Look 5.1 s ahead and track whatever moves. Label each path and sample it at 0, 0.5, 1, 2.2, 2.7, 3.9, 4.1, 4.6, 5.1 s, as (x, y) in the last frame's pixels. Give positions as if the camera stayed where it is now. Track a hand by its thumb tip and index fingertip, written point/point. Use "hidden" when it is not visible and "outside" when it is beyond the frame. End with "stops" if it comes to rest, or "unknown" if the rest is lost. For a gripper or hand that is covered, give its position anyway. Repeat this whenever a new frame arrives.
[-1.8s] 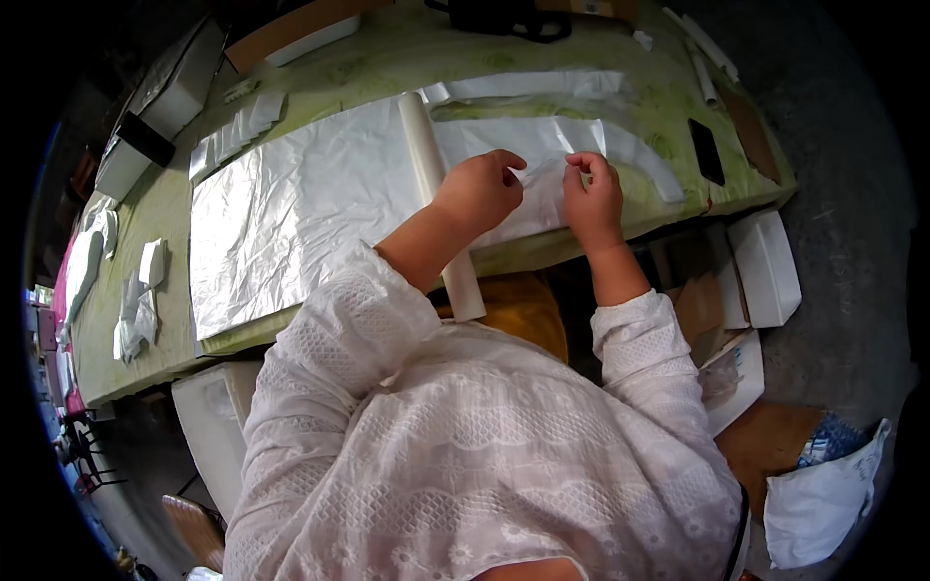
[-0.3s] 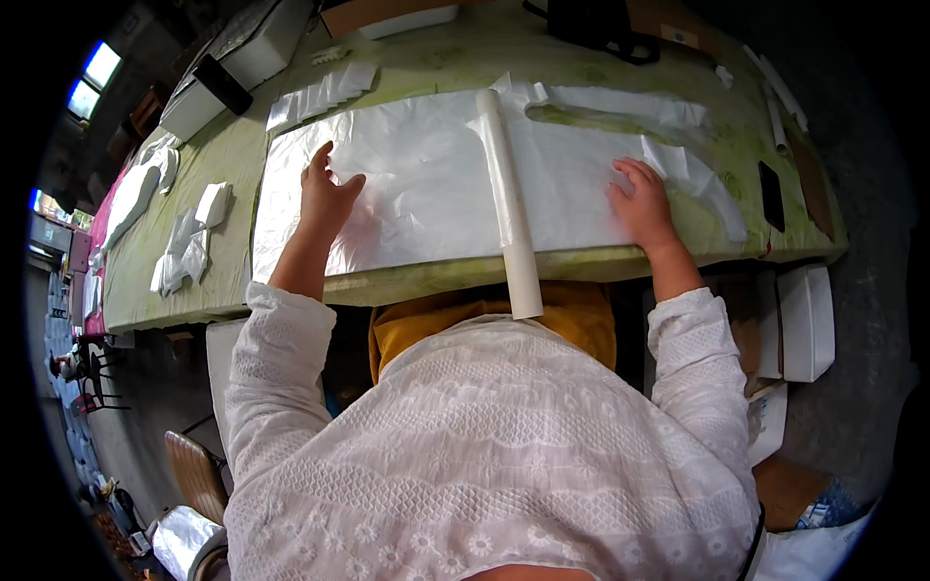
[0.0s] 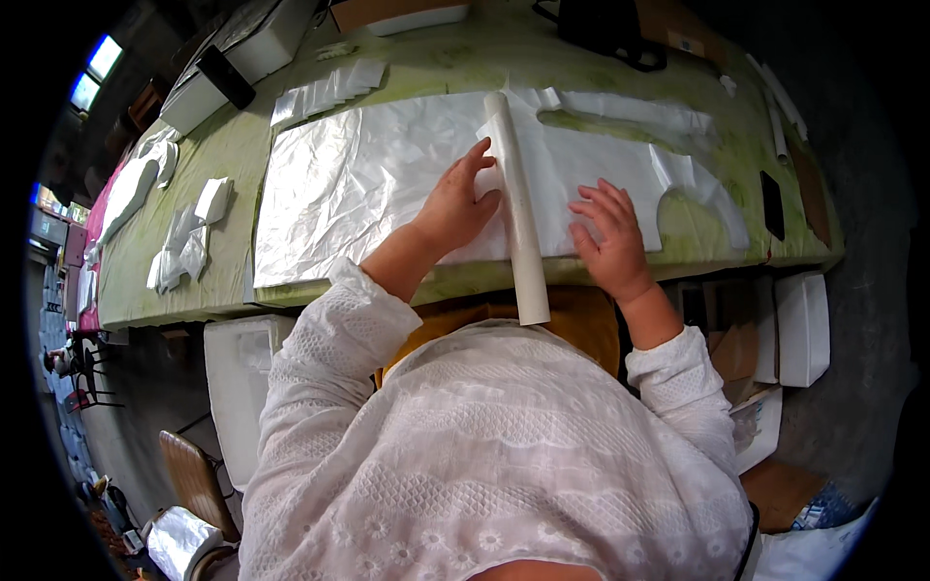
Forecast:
cream plastic tube: (517, 205) (497, 210) (452, 211) (336, 212) (271, 203) (459, 205) (486, 223) (566, 273) (507, 169)
thin white plastic bag: (414, 182) (391, 183) (362, 187) (309, 199) (271, 197) (430, 149) (429, 130) (424, 165) (439, 230)
left hand: (490, 194)/(488, 143) (515, 203)/(527, 168) (464, 231)/(468, 193) (365, 244)/(365, 205) (308, 216)/(265, 189) (449, 144)/(405, 116) (437, 121)/(415, 101) (429, 153)/(434, 137) (453, 247)/(457, 234)
right hand: (576, 227)/(575, 207) (500, 276)/(498, 253) (497, 168)/(507, 135) (460, 323)/(450, 318) (482, 319)/(472, 314) (489, 294)/(508, 235) (529, 327)/(532, 261) (640, 368)/(631, 309) (584, 215)/(563, 176)

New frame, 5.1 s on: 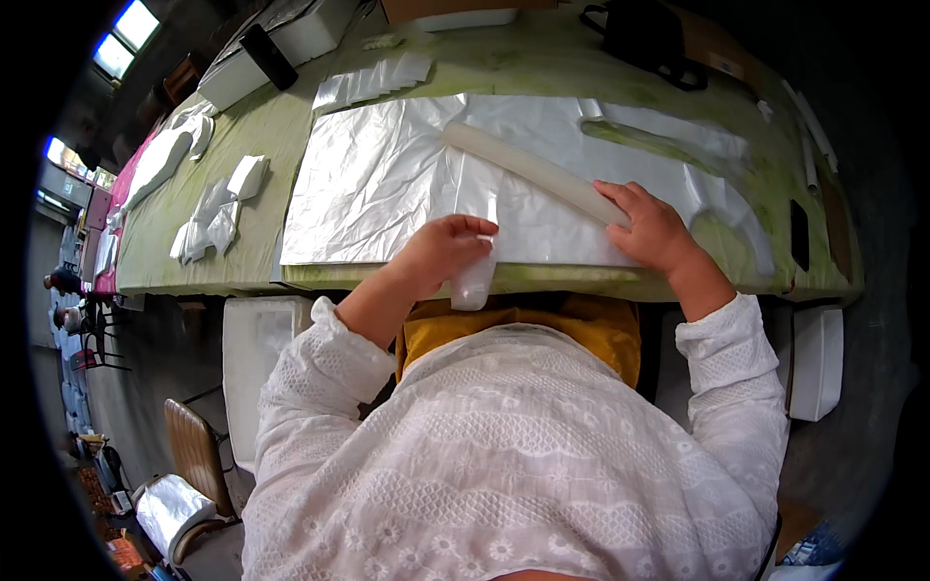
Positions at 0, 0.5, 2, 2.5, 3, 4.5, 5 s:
cream plastic tube: (546, 174) (569, 157) stops
thin white plastic bag: (474, 229) (484, 220) (486, 208) (503, 250) (508, 238) (490, 275) (434, 285)
left hand: (487, 248)/(491, 235) (458, 238)/(470, 207) (485, 237)/(483, 195) (507, 305)/(513, 239) (479, 254)/(490, 239) (481, 278)/(484, 278) (419, 292)/(403, 270)
right hand: (619, 227)/(600, 186) (545, 263)/(509, 227) (499, 220)/(517, 201) (522, 285)/(526, 253) (536, 260)/(528, 246) (513, 284)/(509, 247) (521, 286)/(523, 256)

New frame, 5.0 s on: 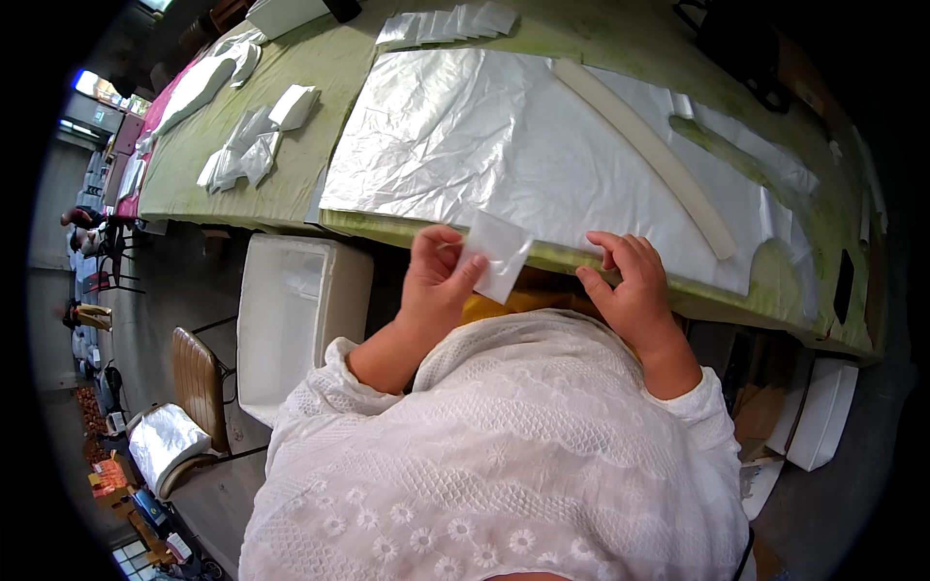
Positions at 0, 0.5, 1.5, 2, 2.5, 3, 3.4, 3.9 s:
cream plastic tube: (654, 150) (654, 150) (661, 199) (650, 206) stops
thin white plastic bag: (494, 256) (300, 108) (309, 104) stops
thin white plastic bag: (552, 150) (552, 150) (552, 150) (552, 150) (567, 165) stops
left hand: (475, 259)/(460, 232) (303, 110)/(304, 102) (651, 254)/(678, 207) (695, 259)/(712, 236) (708, 259)/(700, 247) (712, 247)/(704, 242) stops
right hand: (583, 273)/(592, 242) (588, 268)/(590, 251) (639, 309)/(675, 265) (670, 290)/(675, 259) (737, 302)/(742, 290) (709, 311)/(714, 301) (724, 281)/(732, 267) (741, 244)/(751, 236)

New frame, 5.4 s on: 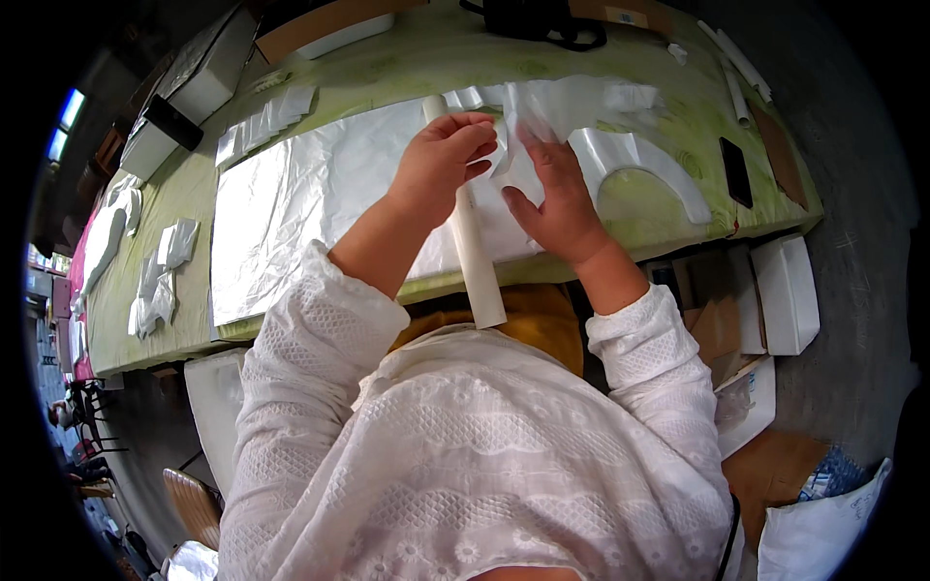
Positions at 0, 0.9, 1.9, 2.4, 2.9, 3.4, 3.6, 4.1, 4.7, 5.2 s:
cream plastic tube: (461, 212) (461, 212) (461, 212) (461, 212) (456, 211) (440, 216) (432, 218) (386, 227) (374, 230) (263, 244)
thin white plastic bag: (414, 189) (406, 188) (422, 194) (390, 202) (353, 206) (344, 204) (339, 205) (316, 217) (310, 213) (263, 226)
left hand: (485, 124)/(486, 120) (476, 120)/(481, 122) (467, 120)/(458, 116) (289, 196)/(265, 186) (434, 213)/(433, 159) (436, 204)/(447, 159) (451, 208)/(453, 183) (397, 228)/(403, 184) (409, 214)/(424, 190) (321, 256)/(308, 218)
right hand: (508, 194)/(513, 131) (488, 201)/(492, 135) (562, 133)/(564, 132) (653, 182)/(654, 180) (470, 303)/(464, 281) (445, 323)/(431, 299) (436, 314)/(428, 294) (425, 173)/(434, 138) (365, 283)/(352, 262) (421, 335)/(407, 331)

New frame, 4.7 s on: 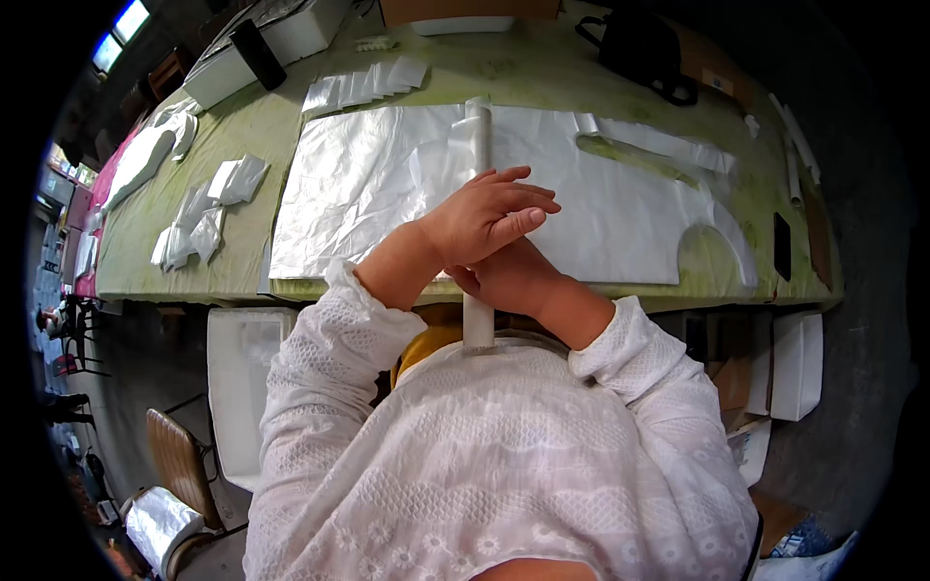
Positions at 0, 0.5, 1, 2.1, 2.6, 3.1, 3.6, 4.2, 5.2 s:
cream plastic tube: (478, 225) (353, 206) (291, 205) (462, 263) (473, 231) (487, 236) (523, 228) (570, 299) (593, 186)
thin white plastic bag: (389, 189) (337, 189) (293, 197) (462, 257) (473, 216) (477, 192) (476, 139) (466, 147) (500, 254)
left hand: (532, 220)/(543, 201) (414, 236)/(412, 194) (313, 213)/(283, 179) (496, 340)/(439, 274) (477, 321)/(455, 263) (500, 208)/(450, 160) (491, 130)/(446, 96) (451, 116)/(446, 106) (514, 333)/(520, 320)
right hand: (458, 275)/(448, 250) (507, 338)/(499, 331) (516, 336)/(508, 332) (491, 295)/(487, 305) (499, 295)/(480, 293) (512, 300)/(506, 274) (572, 324)/(553, 299) (623, 395)/(612, 353) (549, 286)/(523, 252)

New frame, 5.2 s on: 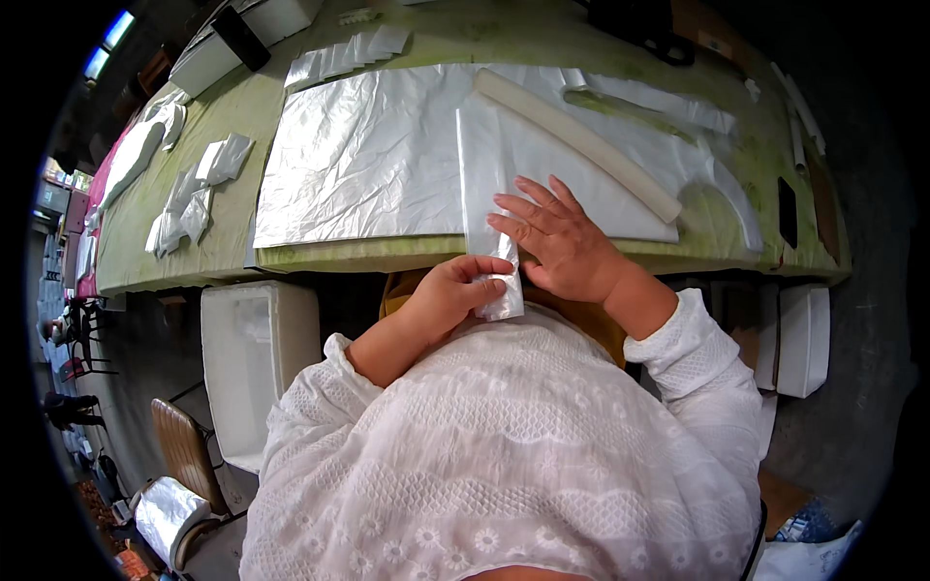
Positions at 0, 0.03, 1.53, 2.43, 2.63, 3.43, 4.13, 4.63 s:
thin white plastic bag: (487, 211) (489, 212) (499, 220) (475, 169) (478, 173) (514, 218) (512, 179) (516, 179)
left hand: (504, 293)/(510, 280) (506, 298)/(513, 285) (477, 236)/(499, 190) (481, 226)/(467, 200) (500, 233)/(490, 179) (497, 267)/(524, 210) (490, 190)/(482, 191) (522, 208)/(521, 160)
right hand: (540, 243)/(510, 207) (529, 252)/(500, 218) (509, 236)/(492, 208) (490, 192)/(501, 188) (490, 190)/(500, 188) (548, 233)/(539, 218) (528, 190)/(542, 196) (529, 184)/(535, 156)

